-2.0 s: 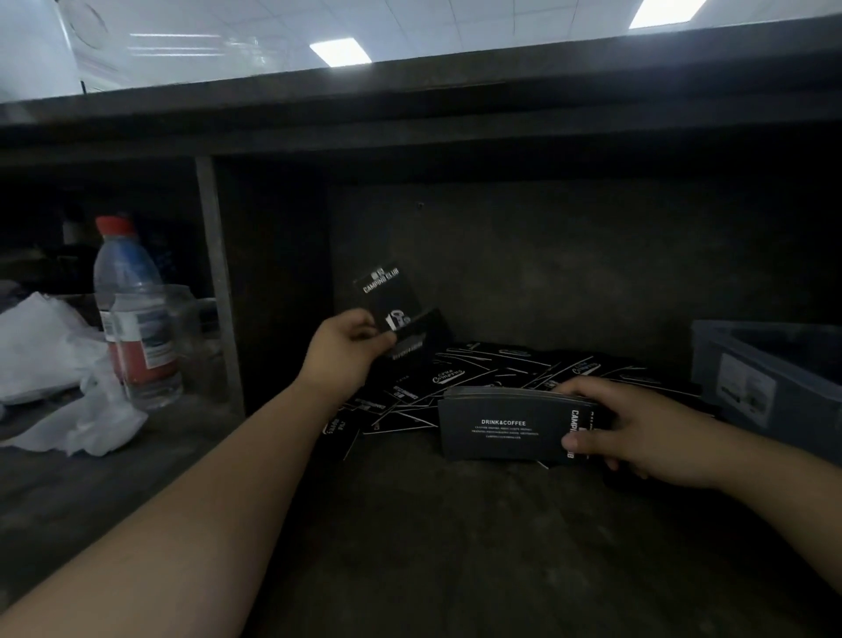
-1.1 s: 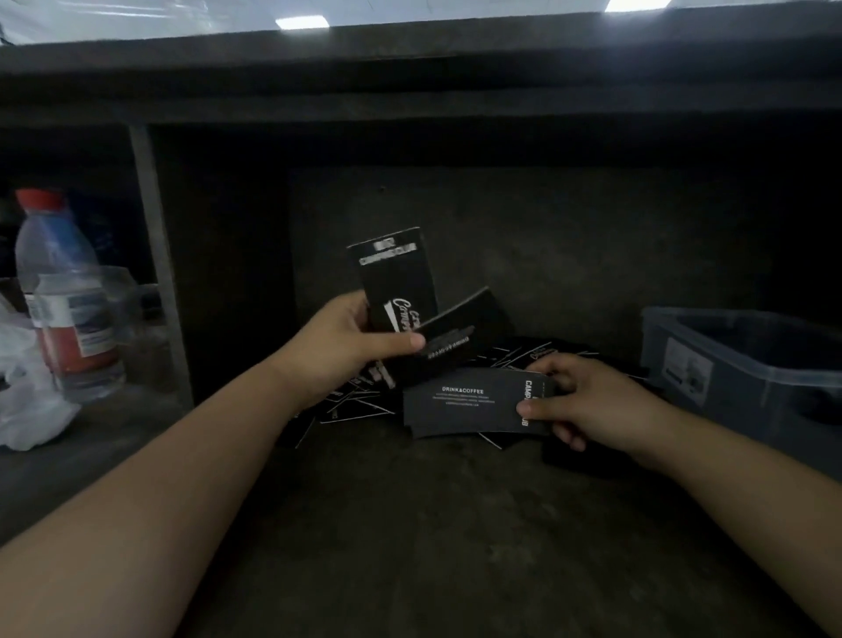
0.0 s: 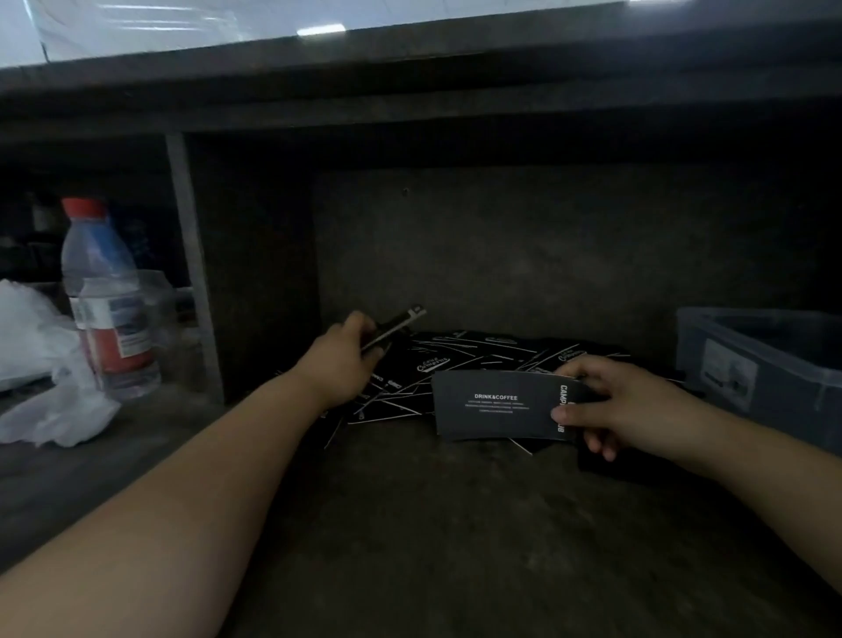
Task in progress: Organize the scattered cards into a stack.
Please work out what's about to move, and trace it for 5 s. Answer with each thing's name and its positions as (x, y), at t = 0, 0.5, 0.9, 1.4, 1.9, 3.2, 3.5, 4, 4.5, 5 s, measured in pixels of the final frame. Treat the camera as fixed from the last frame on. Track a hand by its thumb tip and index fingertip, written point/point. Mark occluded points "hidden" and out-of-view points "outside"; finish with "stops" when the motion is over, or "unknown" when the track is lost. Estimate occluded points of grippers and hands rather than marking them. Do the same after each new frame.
black cards with white logo: (387, 330) (379, 309) (334, 251) (420, 270) (384, 263) (444, 291) (448, 307) (487, 325) hidden hidden
black printed card: (407, 347) (398, 348) (405, 318) (440, 374) (453, 340) (484, 410) hidden hidden hidden hidden
left hand: (380, 349)/(375, 333) (377, 351)/(389, 329) (384, 293)/(374, 265) (448, 333)/(444, 308) (418, 323)/(415, 290) (465, 309)/(454, 308) (452, 335)/(447, 293) (455, 333)/(434, 326) (480, 421)/(494, 369) (471, 407)/(471, 388)
right hand: (549, 414)/(545, 385) (549, 414)/(547, 386) (550, 409)/(548, 384) (547, 413)/(545, 388) (548, 414)/(546, 387) (547, 406)/(544, 388) (548, 406)/(543, 389) (552, 406)/(544, 387) (553, 404)/(546, 390) (581, 400)/(584, 375)

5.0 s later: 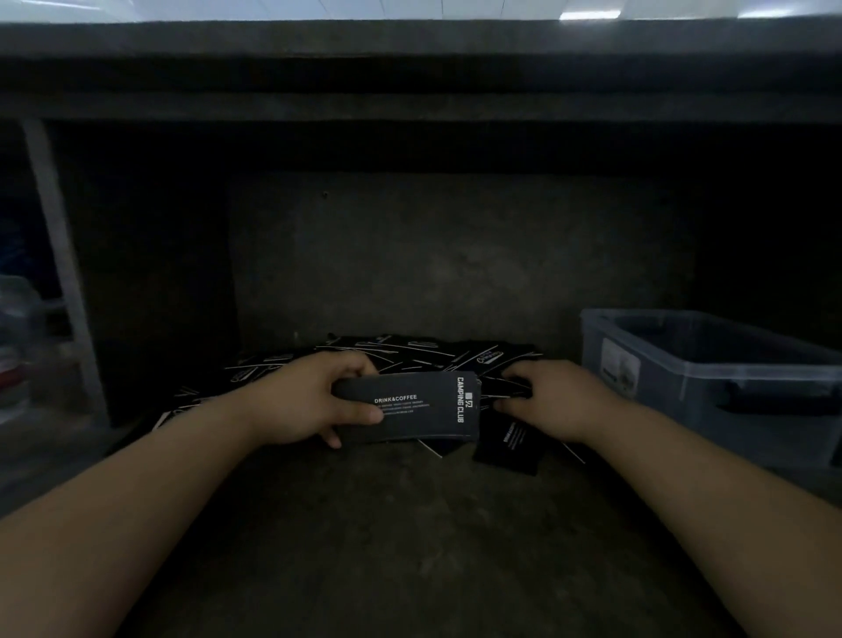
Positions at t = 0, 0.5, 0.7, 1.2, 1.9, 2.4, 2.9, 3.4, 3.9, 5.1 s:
black printed card: hidden hidden (507, 374) (527, 289) (458, 389) (408, 409) hidden hidden hidden hidden
black printed card: hidden hidden hidden hidden hidden hidden (503, 363) (519, 333) (447, 410) (406, 396)
left hand: (382, 415)/(384, 396) (377, 409)/(380, 390) (382, 409)/(384, 393) (381, 406)/(387, 389) (372, 375)/(385, 383) (381, 405)/(391, 392) (380, 407)/(391, 389) (386, 403)/(397, 382) (401, 381)/(401, 386) (375, 390)/(390, 378)
right hand: (492, 401)/(496, 377) (477, 412)/(476, 375) (497, 378)/(490, 376) (573, 272)/(574, 290) (488, 439)/(497, 428) (513, 426)/(505, 391) (518, 353)/(522, 357) (543, 279)/(562, 248) (490, 434)/(505, 422) (565, 453)/(516, 419)

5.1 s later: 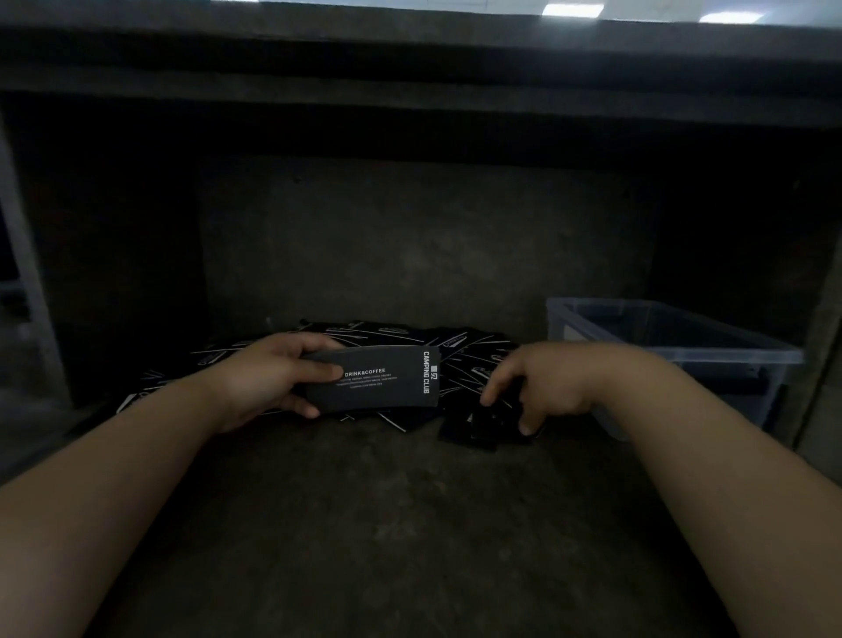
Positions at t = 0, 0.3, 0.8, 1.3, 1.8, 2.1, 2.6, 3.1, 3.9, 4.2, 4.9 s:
few black printed cards: (505, 412) (512, 406) (512, 389) (506, 347) (485, 412) (487, 417) (487, 420) (485, 346) (452, 368) (433, 353) hidden
right hand: (521, 431)/(478, 400) (526, 435)/(494, 401) (518, 396)/(491, 362) (497, 313)/(479, 323) (512, 414)/(444, 399) (502, 431)/(459, 403) (457, 381)/(447, 392) (497, 297)/(480, 303) (457, 389)/(477, 370) (432, 389)/(439, 373) (478, 367)/(499, 326)

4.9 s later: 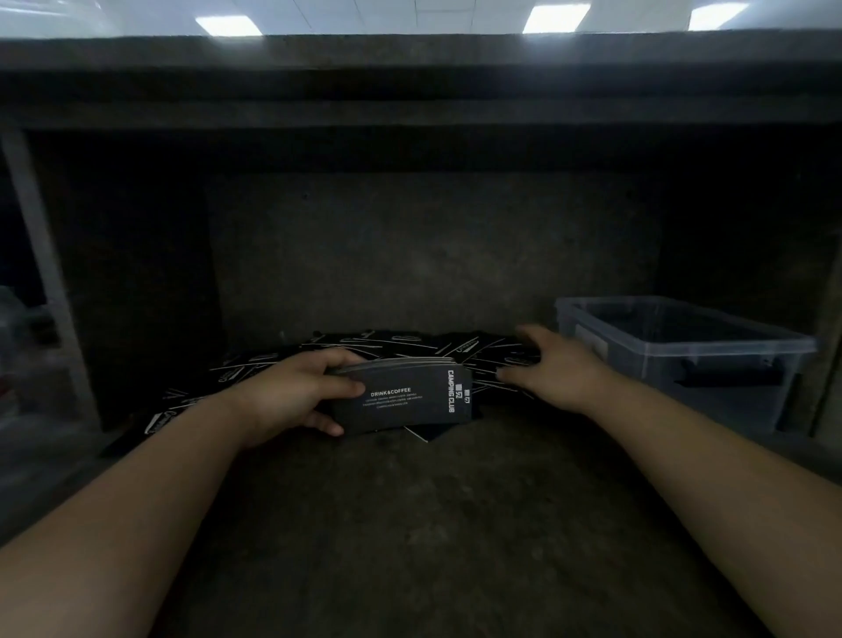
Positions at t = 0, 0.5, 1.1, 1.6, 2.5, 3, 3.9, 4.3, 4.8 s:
black printed card: hidden (507, 376) (498, 330) (493, 328) (405, 402) hidden hidden hidden hidden
pair of black printed cards: hidden hidden hidden hidden hidden hidden (308, 307) (275, 279) (310, 350)
left hand: (364, 386)/(377, 371) (363, 387)/(377, 372) (363, 386)/(376, 372) (363, 386)/(375, 371) (373, 360)/(386, 354) (343, 401)/(319, 364) (295, 338)/(282, 317) (271, 304)/(263, 289) (292, 354)/(289, 340)
right hand: (494, 371)/(512, 329) (495, 395)/(511, 353) (494, 314)/(494, 302) (483, 362)/(486, 354) (448, 408)/(433, 365) (451, 408)/(438, 381) (451, 405)/(440, 369) (452, 400)/(444, 364) (453, 402)/(442, 360)

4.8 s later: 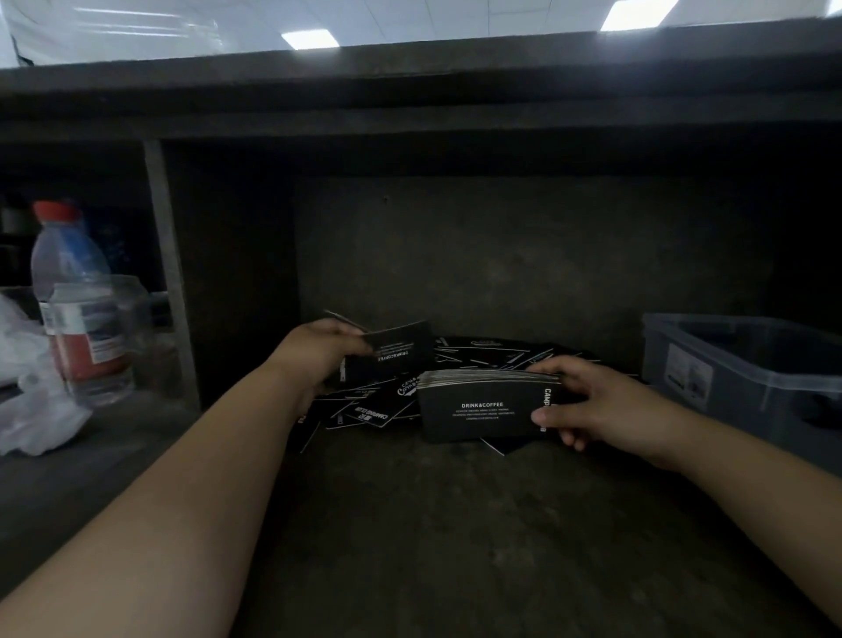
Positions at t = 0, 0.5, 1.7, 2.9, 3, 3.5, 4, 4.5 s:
pair of black printed cards: (387, 351) (365, 370) (392, 314) (387, 324) (351, 309) (385, 344) (470, 400) hidden
left hand: (370, 355)/(368, 341) (368, 364)/(303, 316) (381, 325)/(347, 264) (361, 317)/(350, 306) (341, 276)/(324, 271) (395, 336)/(405, 317) (469, 425)/(457, 368) (402, 346)/(393, 358)
right hand: (532, 417)/(521, 372) (532, 417)/(520, 375) (534, 419)/(521, 377) (532, 418)/(520, 377) (532, 419)/(520, 379) (534, 417)/(520, 381) (529, 389)/(521, 384) (526, 409)/(521, 384)

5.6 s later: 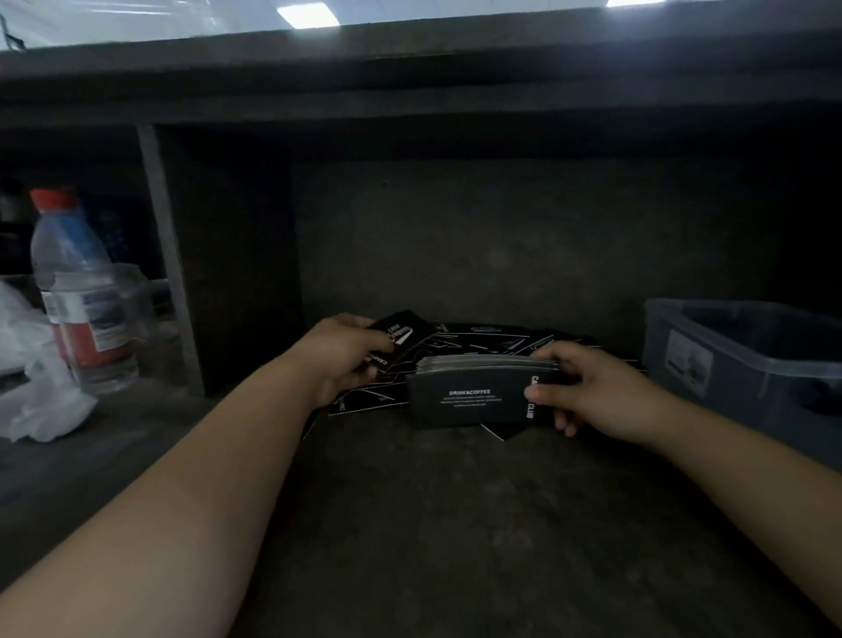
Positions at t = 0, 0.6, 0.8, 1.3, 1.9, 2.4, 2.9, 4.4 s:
stack of black cards: (480, 392) (464, 392) (463, 393) (466, 394) (474, 378) (499, 356) (482, 374) (469, 380)
pair of black printed cards: (397, 338) hidden hidden hidden (379, 293) (387, 284) (463, 320) hidden
left hand: (391, 348)/(385, 332) (404, 357)/(387, 339) (401, 343)/(386, 337) (384, 340)/(378, 322) (340, 265)/(353, 272) (361, 290)/(365, 290) (415, 311)/(414, 320) (440, 379)/(449, 333)
right hand: (523, 390)/(520, 366) (506, 387)/(501, 363) (505, 388)/(499, 363) (508, 392)/(500, 363) (515, 375)/(513, 351) (534, 366)/(538, 352) (524, 371)/(521, 356) (503, 396)/(505, 354)

